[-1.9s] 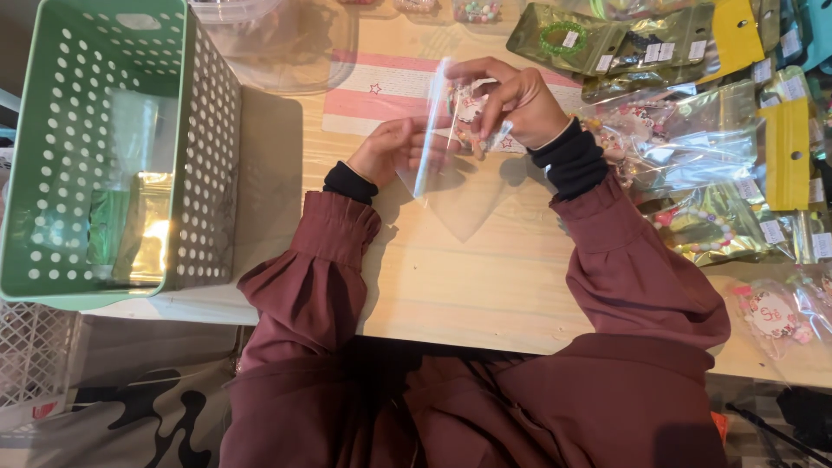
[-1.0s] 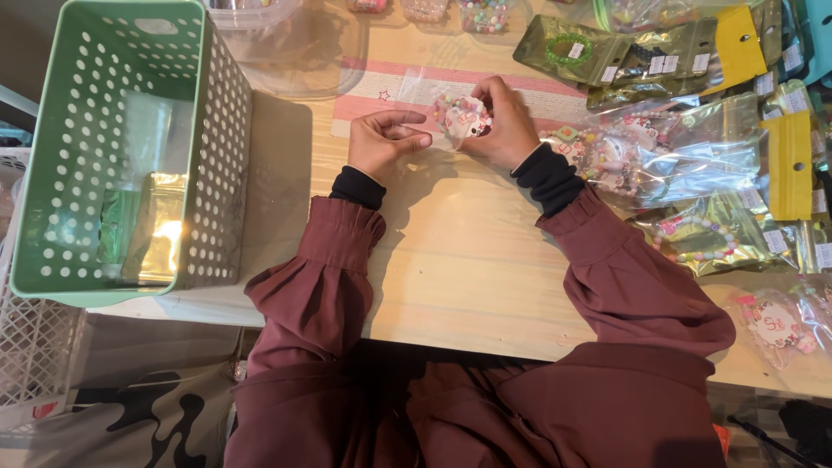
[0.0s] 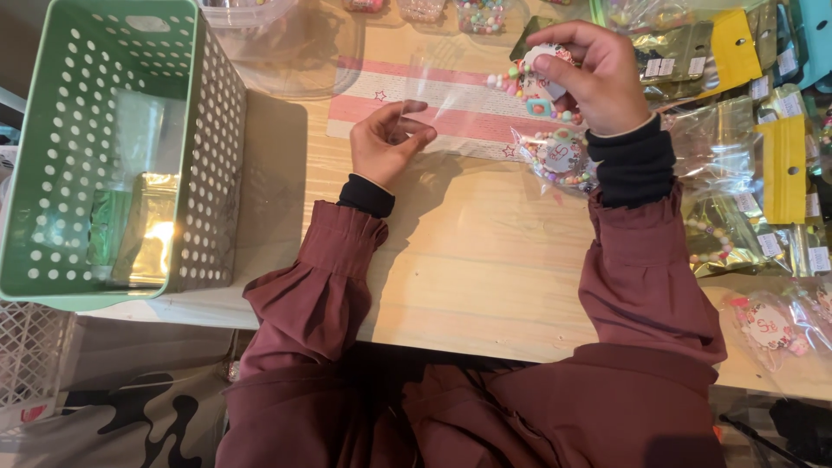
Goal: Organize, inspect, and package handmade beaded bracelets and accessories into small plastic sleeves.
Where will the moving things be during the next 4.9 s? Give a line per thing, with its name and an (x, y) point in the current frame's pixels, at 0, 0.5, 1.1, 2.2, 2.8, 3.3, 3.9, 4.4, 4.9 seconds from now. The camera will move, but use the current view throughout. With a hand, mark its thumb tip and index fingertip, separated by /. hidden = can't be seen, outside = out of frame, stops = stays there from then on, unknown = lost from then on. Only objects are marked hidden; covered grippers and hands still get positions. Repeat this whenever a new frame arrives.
multicolored bead bracelet with white card tag: (543, 81) (536, 102) (499, 143) (488, 135) (488, 143) (489, 129) (474, 168) (467, 164) (458, 161)
clear plastic sleeve: (452, 101) (471, 148) (480, 161) (476, 161) (484, 171) (482, 161) (478, 172) (471, 165) (460, 156)
left hand: (430, 135)/(423, 107) (451, 166)/(455, 133) (465, 172)/(472, 144) (457, 152)/(459, 127) (462, 166)/(461, 129) (460, 156)/(458, 123) (454, 143)/(467, 135) (434, 127)/(451, 123) (422, 118)/(444, 113)
right hand: (541, 58)/(534, 41) (522, 89)/(520, 66) (493, 130)/(493, 100) (502, 109)/(494, 95) (484, 120)/(482, 115) (503, 108)/(499, 85) (493, 134)/(485, 130) (489, 124)/(484, 102) (482, 143)/(476, 123)

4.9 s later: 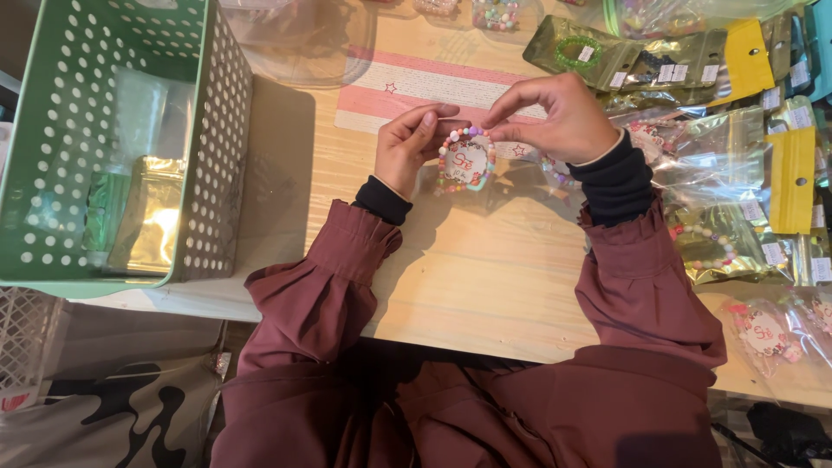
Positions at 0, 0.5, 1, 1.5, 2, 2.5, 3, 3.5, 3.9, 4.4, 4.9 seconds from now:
multicolored bead bracelet with white card tag: (465, 159) (467, 162) (477, 133) (486, 144) (483, 122) outside outside outside stops
clear plastic sleeve: (468, 153) (464, 154) (476, 125) (488, 137) (482, 112) outside outside outside outside stops
left hand: (431, 113)/(453, 110) (463, 143)/(466, 133) (466, 152)/(463, 127) (466, 162)/(465, 121) (452, 140)/(437, 92) (430, 117)/(428, 98) (437, 126)/(436, 107) (436, 119)/(437, 105) (434, 124)/(434, 108) (437, 132)/(437, 111) (429, 125)/(430, 110)
right hand: (493, 141)/(487, 121) (492, 121)/(485, 75) (508, 91)/(499, 78) (501, 108)/(498, 90) (517, 104)/(498, 93) outside outside outside outside outside outside

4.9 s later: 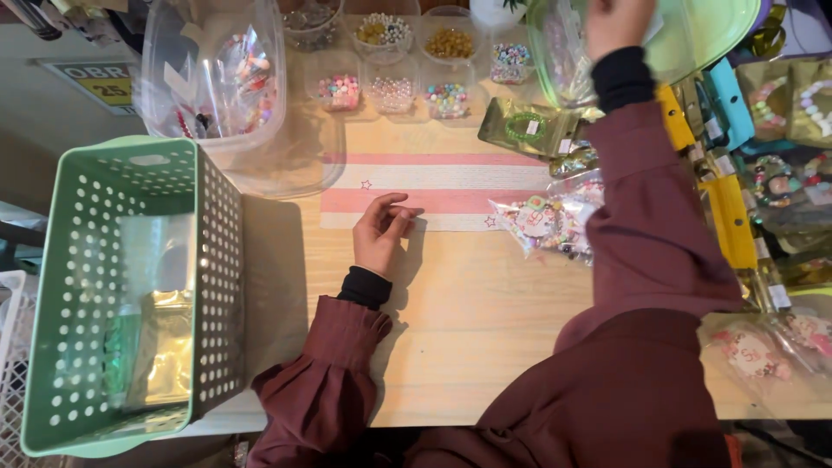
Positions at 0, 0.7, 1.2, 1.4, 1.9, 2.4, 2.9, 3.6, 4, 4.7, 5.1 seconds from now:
yellow bead bracelet with white star: hidden hidden hidden hidden (658, 8) (637, 35) (557, 92) (426, 186) (425, 184) (424, 193) (424, 193)
clear plastic sleeve: hidden hidden hidden hidden hidden hidden hidden hidden hidden (334, 212) (425, 214)
left hand: (407, 212)/(405, 198) (404, 217)/(405, 201) (405, 212)/(406, 198) (406, 211)/(407, 197) (404, 209)/(406, 195) (405, 206)/(407, 193) (395, 223)/(398, 207) (105, 244)/outside (54, 238)/(7, 208) (290, 221)/(292, 195) (384, 210)/(369, 180)
right hand: (608, 4)/(608, 9) (611, 76)/(603, 67) (608, 64)/(609, 57) (610, 46)/(616, 30) outside (639, 6)/outside (436, 170)/(419, 165) (405, 226)/(389, 217) (405, 224)/(388, 216) (417, 216)/(405, 206) (462, 179)/(459, 174)

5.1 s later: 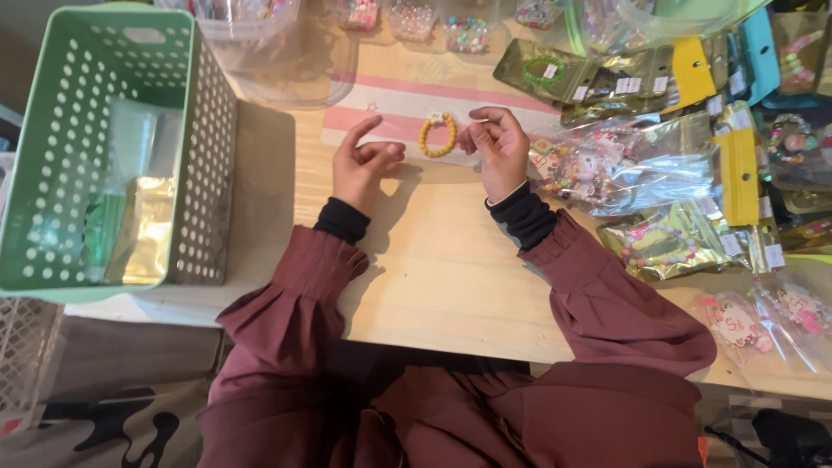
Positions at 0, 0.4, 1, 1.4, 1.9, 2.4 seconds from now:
yellow bead bracelet with white star: (437, 134) (437, 134) (434, 148) (462, 106) (454, 122) (444, 126)
clear plastic sleeve: (432, 156) (429, 208) (412, 185) (422, 183) (430, 187) (433, 188)
left hand: (392, 148)/(380, 117) (421, 186)/(432, 157) (425, 186)/(421, 155) (427, 186)/(415, 149) (424, 185)/(405, 133) (430, 195)/(412, 140)
right hand: (473, 121)/(471, 117) (439, 149)/(437, 149) (428, 142)/(434, 125) (478, 90)/(484, 65) (464, 114)/(472, 87) (453, 117)/(460, 95)

